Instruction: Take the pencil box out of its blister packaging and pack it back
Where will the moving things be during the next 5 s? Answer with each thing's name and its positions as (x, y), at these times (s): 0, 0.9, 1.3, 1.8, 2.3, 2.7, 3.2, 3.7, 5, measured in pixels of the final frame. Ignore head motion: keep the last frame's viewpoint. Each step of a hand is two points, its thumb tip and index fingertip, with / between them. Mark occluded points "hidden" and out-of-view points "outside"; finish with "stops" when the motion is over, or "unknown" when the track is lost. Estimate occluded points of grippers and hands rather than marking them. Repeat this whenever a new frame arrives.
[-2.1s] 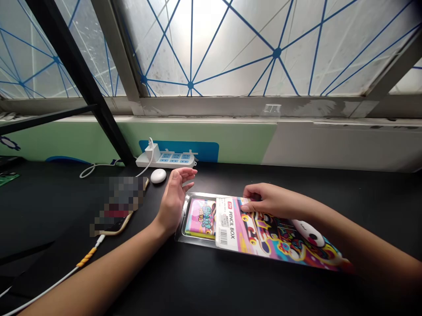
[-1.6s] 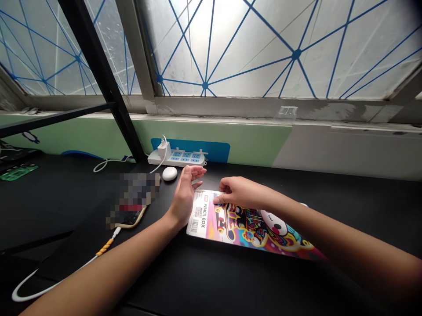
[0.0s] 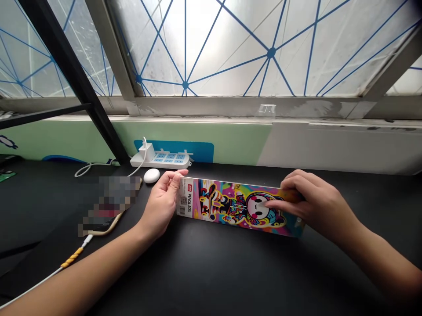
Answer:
printed cardboard backing card: (239, 207) (229, 228) (229, 227) (231, 224) (240, 198) (227, 195) (234, 201) (233, 202) (238, 203)
clear plastic blister tray: hidden (226, 211) (226, 212) (229, 209) (239, 214) (225, 208) hidden hidden hidden
colorful cartoon pencil box: hidden (220, 208) (221, 208) (225, 206) (236, 213) (224, 207) (217, 216) hidden hidden
left hand: (181, 174)/(185, 176) (201, 221)/(201, 188) (199, 225)/(202, 191) (198, 218)/(208, 188) (213, 231)/(217, 187) (198, 204)/(195, 194) (189, 188)/(189, 184) (188, 191)/(179, 199) (186, 188)/(175, 199)
right hand: (266, 204)/(283, 197) (248, 230)/(249, 235) (248, 226)/(246, 208) (248, 220)/(245, 189) (253, 210)/(258, 198) (255, 214)/(252, 202) (251, 221)/(242, 211) (241, 229)/(237, 209) (206, 227)/(197, 195)

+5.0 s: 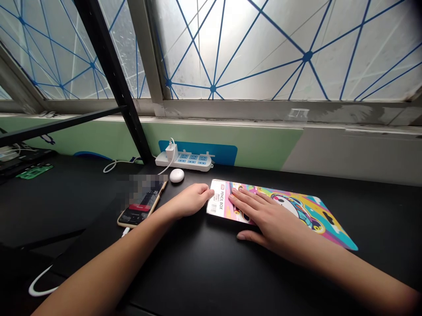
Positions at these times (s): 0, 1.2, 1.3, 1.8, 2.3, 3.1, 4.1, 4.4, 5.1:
printed cardboard backing card: (274, 209) (289, 211) (289, 211) (287, 214) (298, 214) (386, 244) (269, 245) (263, 237) (258, 233)
clear plastic blister tray: hidden (220, 200) (218, 200) (211, 198) (217, 201) (239, 204) (253, 194) stops
colorful cartoon pencil box: hidden (222, 199) (220, 199) (213, 197) (220, 199) (232, 201) (248, 193) stops
left hand: (217, 191)/(206, 200) (219, 188)/(206, 197) (217, 189)/(204, 197) (214, 188)/(201, 197) (218, 190)/(208, 201) (196, 182)/(191, 184) (249, 198)/(242, 191) (245, 217)/(243, 186) (239, 196)/(243, 188)
right hand: (239, 230)/(228, 197) (280, 245)/(258, 207) (287, 242)/(264, 208) (263, 234)/(263, 209) (240, 222)/(227, 201) (328, 234)/(300, 217) (202, 263)/(198, 233) (214, 255)/(203, 236) (227, 221)/(230, 228)

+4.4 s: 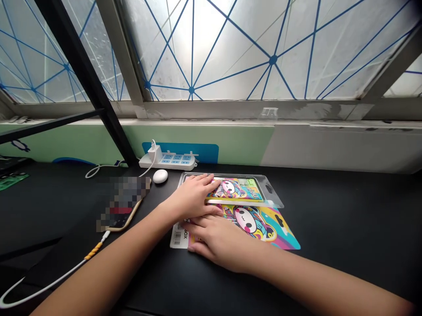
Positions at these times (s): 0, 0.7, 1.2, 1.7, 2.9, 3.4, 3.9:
printed cardboard backing card: (236, 226) (231, 210) stops
colorful cartoon pencil box: (226, 189) (227, 189) (225, 189) (224, 189) (242, 233) (249, 244) (246, 236)
left hand: (222, 210)/(221, 182) (216, 191)/(222, 183) (218, 191)/(219, 179) (211, 184)/(207, 161) (193, 252)/(199, 209) (192, 252)/(191, 195) (193, 228)/(198, 215)
right hand: (190, 247)/(181, 231) (202, 215)/(207, 222) (243, 197)/(242, 183) (244, 198)/(247, 183) (283, 260)/(273, 227) (300, 213)/(296, 226) (292, 249)/(280, 226)

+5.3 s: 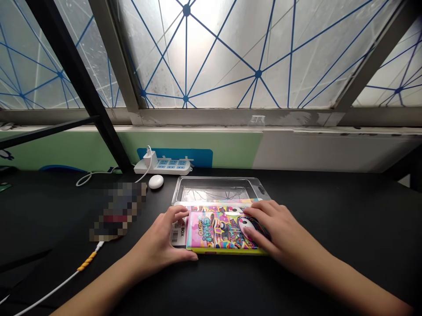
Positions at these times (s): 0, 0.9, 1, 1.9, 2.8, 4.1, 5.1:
printed cardboard backing card: (221, 209) (221, 209) (221, 209) (221, 209) (221, 209) (246, 244) (275, 215)
clear plastic blister tray: (220, 190) (220, 190) (220, 190) (220, 190) (220, 190) (212, 187) (213, 196)
colorful cartoon pencil box: (232, 232) (238, 235) (238, 234) (237, 228) (220, 189) (207, 186) (210, 196)
left hand: (194, 255)/(187, 212) (185, 241)/(190, 209) (190, 247)/(191, 208) (191, 245)/(187, 200) (204, 206)/(198, 181) (190, 196)/(202, 186) (206, 209)/(208, 191)
right hand: (246, 227)/(243, 215) outside/(277, 292) outside/(269, 241) (281, 252)/(276, 214) (249, 200)/(242, 187) (239, 230)/(251, 226) (255, 196)/(262, 206)

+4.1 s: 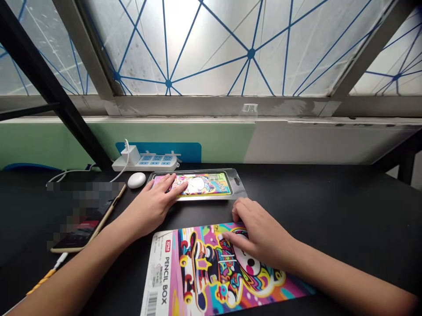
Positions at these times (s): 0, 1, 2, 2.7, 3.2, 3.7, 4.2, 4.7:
printed cardboard backing card: (224, 268) (264, 222) (300, 210) (301, 217) (297, 220) (294, 222) (291, 223) (243, 215)
clear plastic blister tray: (196, 185) (196, 196) (201, 200) (203, 206) (204, 208) (213, 212) (214, 215) (171, 213)
colorful cartoon pencil box: (193, 184) (194, 195) (198, 198) (202, 204) (202, 206) (211, 210) (213, 213) (172, 212)
left hand: (173, 196)/(186, 184) (189, 211)/(193, 190) (187, 207)/(193, 191) (192, 220)/(198, 200) (201, 225)/(205, 201) (179, 193)/(188, 178) (157, 178)/(173, 169) (153, 179)/(170, 169)
right hand: (225, 233)/(238, 228) (244, 194)/(252, 204) (252, 190)/(262, 194) (251, 193)/(267, 198) (248, 191)/(256, 200) (251, 196)/(258, 202) (254, 196)/(254, 191) (204, 193)/(210, 185)

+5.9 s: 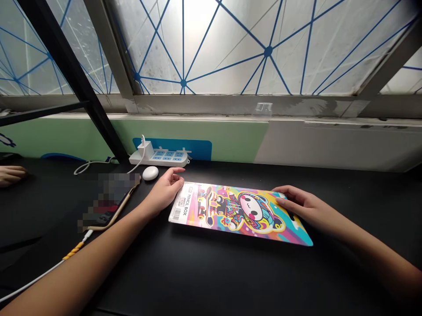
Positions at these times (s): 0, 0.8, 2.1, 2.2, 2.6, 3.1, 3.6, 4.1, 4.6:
printed cardboard backing card: (237, 211) (235, 199) (237, 195) (239, 194) (238, 185) (226, 190) (228, 194) stops
clear plastic blister tray: hidden hidden (237, 206) (239, 205) (236, 200) (223, 201) (224, 208) hidden hidden
colorful cartoon pencil box: hidden hidden (232, 205) (234, 204) (232, 200) (221, 199) (223, 207) hidden hidden
left hand: (187, 180)/(186, 172) (181, 169)/(175, 160) (191, 208)/(206, 178) (193, 208)/(207, 177) (194, 184)/(178, 156) (168, 165)/(176, 183) (181, 186)/(186, 174) (183, 181)/(183, 171) (189, 182)/(184, 174)
right hand: (275, 197)/(269, 194) (286, 194)/(289, 189) (277, 204)/(273, 185) (279, 204)/(272, 188) (281, 206)/(282, 183) (271, 216)/(271, 199) (276, 217)/(264, 204) (273, 213)/(257, 202) (259, 225)/(249, 203)

